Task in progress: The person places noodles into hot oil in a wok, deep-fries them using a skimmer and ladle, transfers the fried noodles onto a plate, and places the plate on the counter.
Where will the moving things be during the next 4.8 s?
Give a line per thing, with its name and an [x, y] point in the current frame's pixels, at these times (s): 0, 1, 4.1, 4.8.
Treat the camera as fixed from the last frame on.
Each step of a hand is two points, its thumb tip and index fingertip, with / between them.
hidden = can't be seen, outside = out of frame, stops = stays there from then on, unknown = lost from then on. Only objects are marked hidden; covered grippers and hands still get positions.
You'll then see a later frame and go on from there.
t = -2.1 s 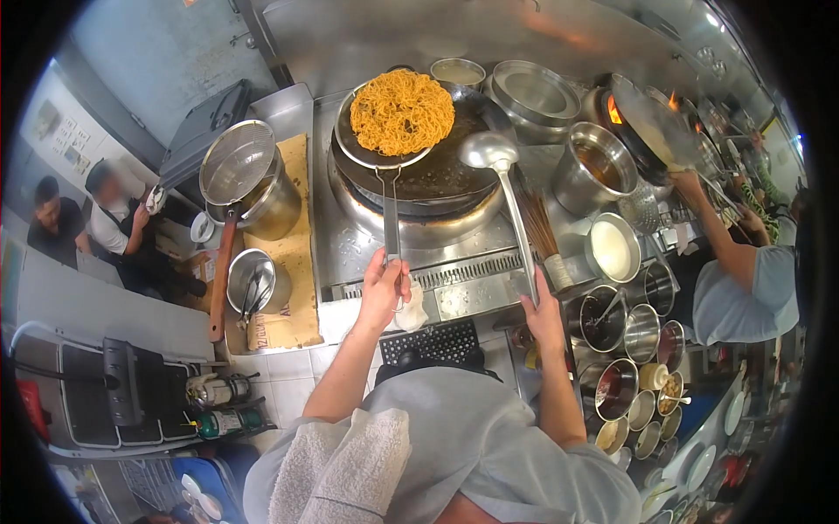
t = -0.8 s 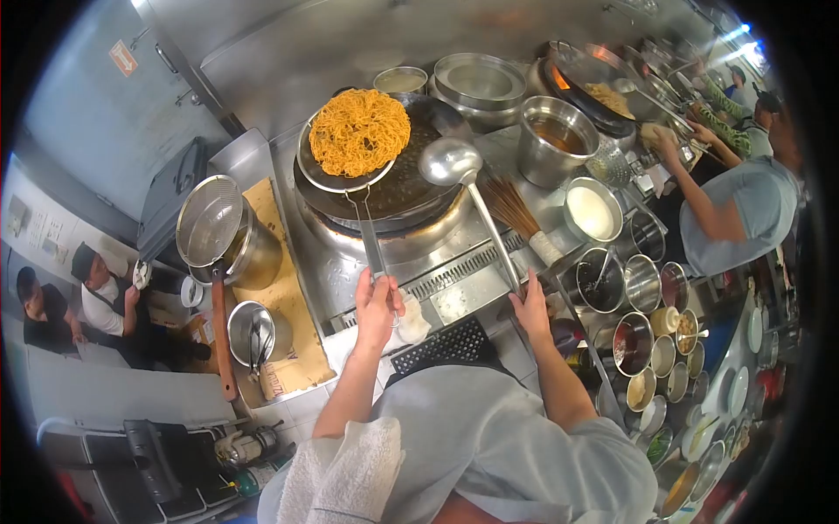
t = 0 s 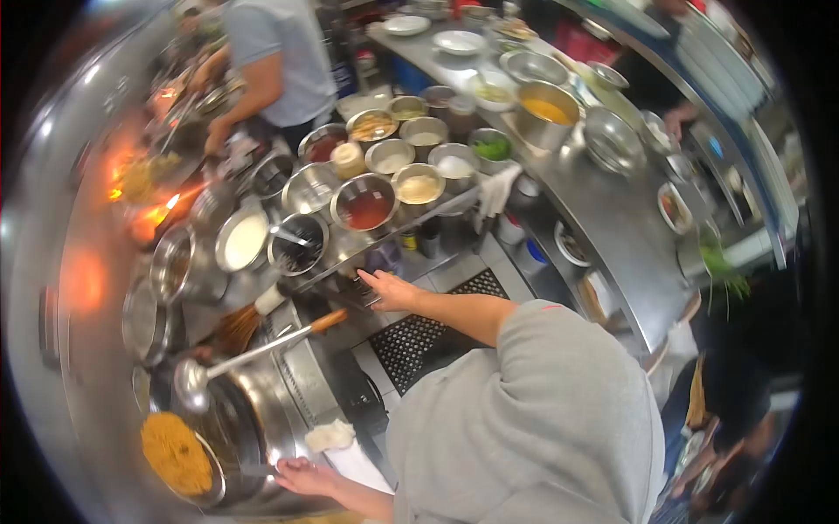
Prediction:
left hand: [277, 463]/[274, 463] [277, 406]/[278, 404] [276, 469]/[277, 472] [266, 460]/[258, 461]
right hand: [375, 309]/[361, 270] [604, 157]/[601, 160] [738, 131]/[738, 134] [748, 278]/[737, 296]

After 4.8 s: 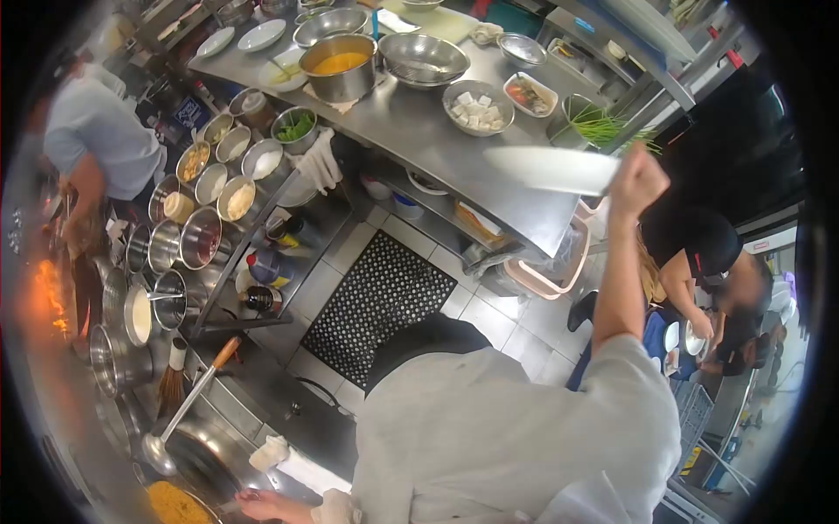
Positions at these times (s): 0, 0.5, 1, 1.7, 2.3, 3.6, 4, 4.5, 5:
wire mesh skimmer with flat metal handle: [199, 511] [212, 517] [206, 508] outside outside outside outside [159, 516] [143, 499]
fried noodle cake: [176, 504] [184, 510] [184, 510] [172, 523] outside [174, 342] [386, 42] [465, 20] [454, 23]
white serving plate: [556, 169] [539, 185] [526, 179] [464, 238] [140, 437] [182, 340] [392, 45] [467, 21] [457, 24]
left hand: [237, 493]/[234, 496] [233, 493]/[230, 488] [238, 504]/[233, 494] [241, 497]/[243, 498] outside outside [212, 464]/[205, 468] [200, 445]/[196, 448] [205, 464]/[204, 466]
right hand: [635, 138]/[629, 166] [565, 213]/[568, 223] [561, 212]/[562, 204] [502, 244]/[495, 237] [111, 395]/[117, 394] [200, 250]/[191, 272] [464, 25]/[442, 32] [507, 22]/[495, 26] [492, 25]/[481, 29]

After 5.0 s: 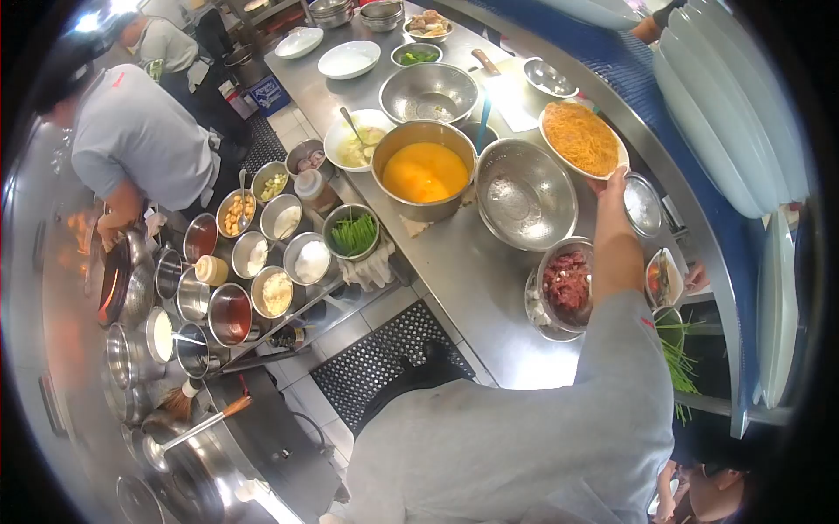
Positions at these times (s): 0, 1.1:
wire mesh skimmer with flat metal handle: [142, 500] outside
left hand: [199, 491]/[196, 487] outside
right hand: [623, 163]/[608, 158] [368, 238]/[379, 190]

